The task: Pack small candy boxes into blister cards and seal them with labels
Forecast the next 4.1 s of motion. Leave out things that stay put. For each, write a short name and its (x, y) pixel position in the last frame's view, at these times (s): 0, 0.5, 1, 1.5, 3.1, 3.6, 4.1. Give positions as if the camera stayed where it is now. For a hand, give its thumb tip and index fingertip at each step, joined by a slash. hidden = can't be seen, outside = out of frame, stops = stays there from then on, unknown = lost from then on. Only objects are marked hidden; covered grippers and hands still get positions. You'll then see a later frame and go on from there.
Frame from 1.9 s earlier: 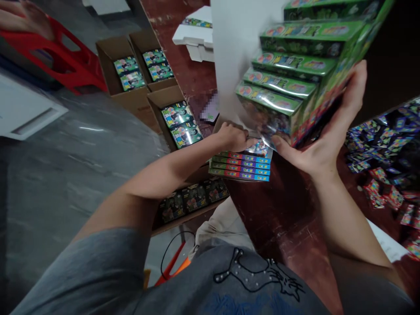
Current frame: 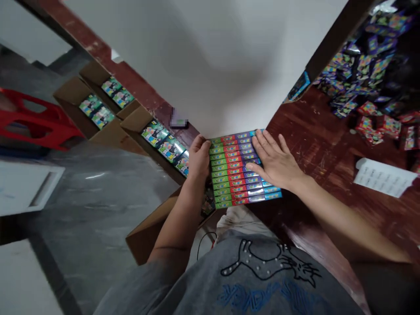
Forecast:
stack of multicolored candy packs: (235, 151) (260, 145) hidden hidden hidden hidden hidden
green cartoon display box with lid: (243, 166) (265, 162) (309, 177) (312, 161) hidden (360, 166) (322, 157)
left hand: (212, 138)/(210, 136) (242, 141)/(234, 126) unknown
right hand: (246, 164)/(248, 135) (320, 129)/(304, 111) (393, 157)/(326, 153) (328, 197)/(315, 182) outside outside outside

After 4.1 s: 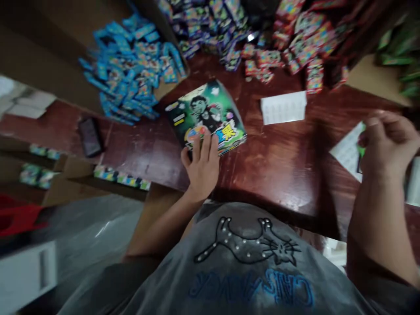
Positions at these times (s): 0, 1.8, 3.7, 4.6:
green cartoon display box with lid: (205, 121) hidden (131, 188) hidden
right hand: (328, 126)/(333, 121) (137, 190)/(131, 182) (131, 196)/(126, 183) (139, 193)/(130, 181)

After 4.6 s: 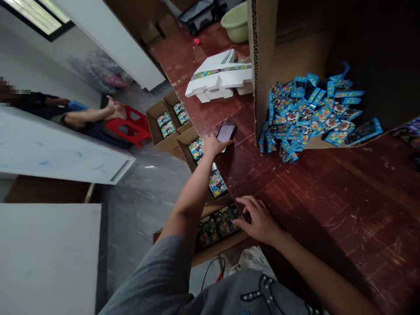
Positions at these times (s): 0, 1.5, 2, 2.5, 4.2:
folding display box with white interior: hidden hidden outside outside (326, 272)

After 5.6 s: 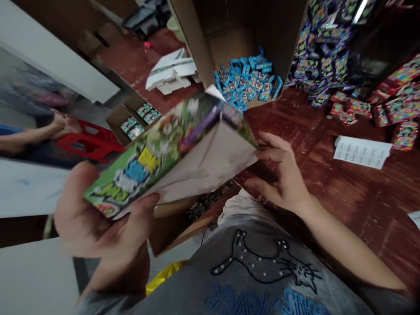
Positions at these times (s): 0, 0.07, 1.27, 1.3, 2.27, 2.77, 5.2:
folding display box with white interior: (177, 157) (184, 160) (201, 128) (200, 125) (207, 152) (196, 143) (223, 133)
left hand: (163, 197)/(102, 169) (162, 196)/(108, 178) (211, 162)/(214, 159) (211, 162)/(214, 159) (192, 154)/(184, 147) (186, 143)/(180, 138) (264, 155)/(256, 139)
right hand: (245, 178)/(252, 156) (245, 170)/(250, 150) (215, 113)/(212, 95) (216, 111)/(213, 95) (206, 118)/(205, 116) (219, 78)/(216, 70) (416, 116)/outside

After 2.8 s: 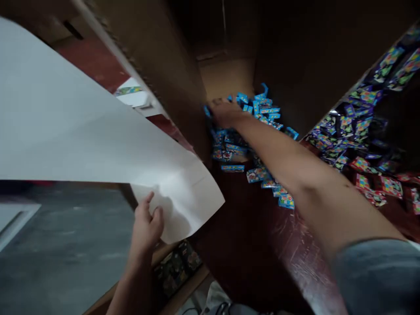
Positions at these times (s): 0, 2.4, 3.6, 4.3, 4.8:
left hand: (157, 206)/(149, 194) (275, 243)/(264, 219) outside outside outside
right hand: (212, 120)/(208, 108) outside unknown

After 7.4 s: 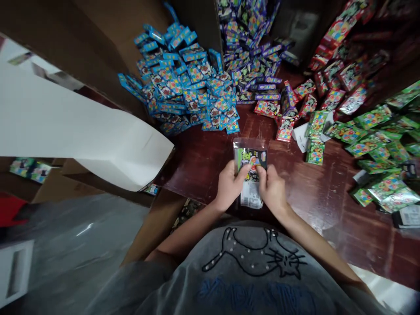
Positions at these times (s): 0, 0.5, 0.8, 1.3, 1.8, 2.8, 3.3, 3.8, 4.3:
clear blister card with green and black insert: (250, 172) (243, 167) (243, 167) (243, 167) (243, 167) (243, 167) (243, 167) (246, 172) (241, 183)
small blue candy box: hidden hidden (231, 111) (273, 124) (284, 186) (294, 182) (294, 182) (294, 182) (287, 184)
small purple candy box: hidden hidden (285, 87) (300, 178) (296, 180) (295, 185) (295, 185) (295, 185) hidden
small red candy box: (285, 129) (285, 129) (285, 129) (285, 129) (285, 129) (284, 131) (335, 194) (325, 196) hidden
small green candy box: (315, 152) (315, 152) (315, 152) (315, 152) (315, 152) (317, 156) (335, 206) (334, 202) (333, 197)
left hand: (250, 167)/(245, 162) (227, 129)/(223, 111) (234, 119)/(241, 102) (273, 128)/(271, 118) (273, 195)/(288, 167) (278, 142)/(291, 116) (322, 204)/(353, 183) (241, 181)/(265, 168) (239, 193)/(252, 173)
right hand: (258, 168)/(259, 175) (271, 108)/(274, 99) (284, 99)/(286, 84) (300, 196)/(309, 177) (292, 191)/(303, 166) (313, 169)/(320, 144) (331, 218)/(335, 200) (307, 216)/(321, 182) (279, 196)/(279, 172)

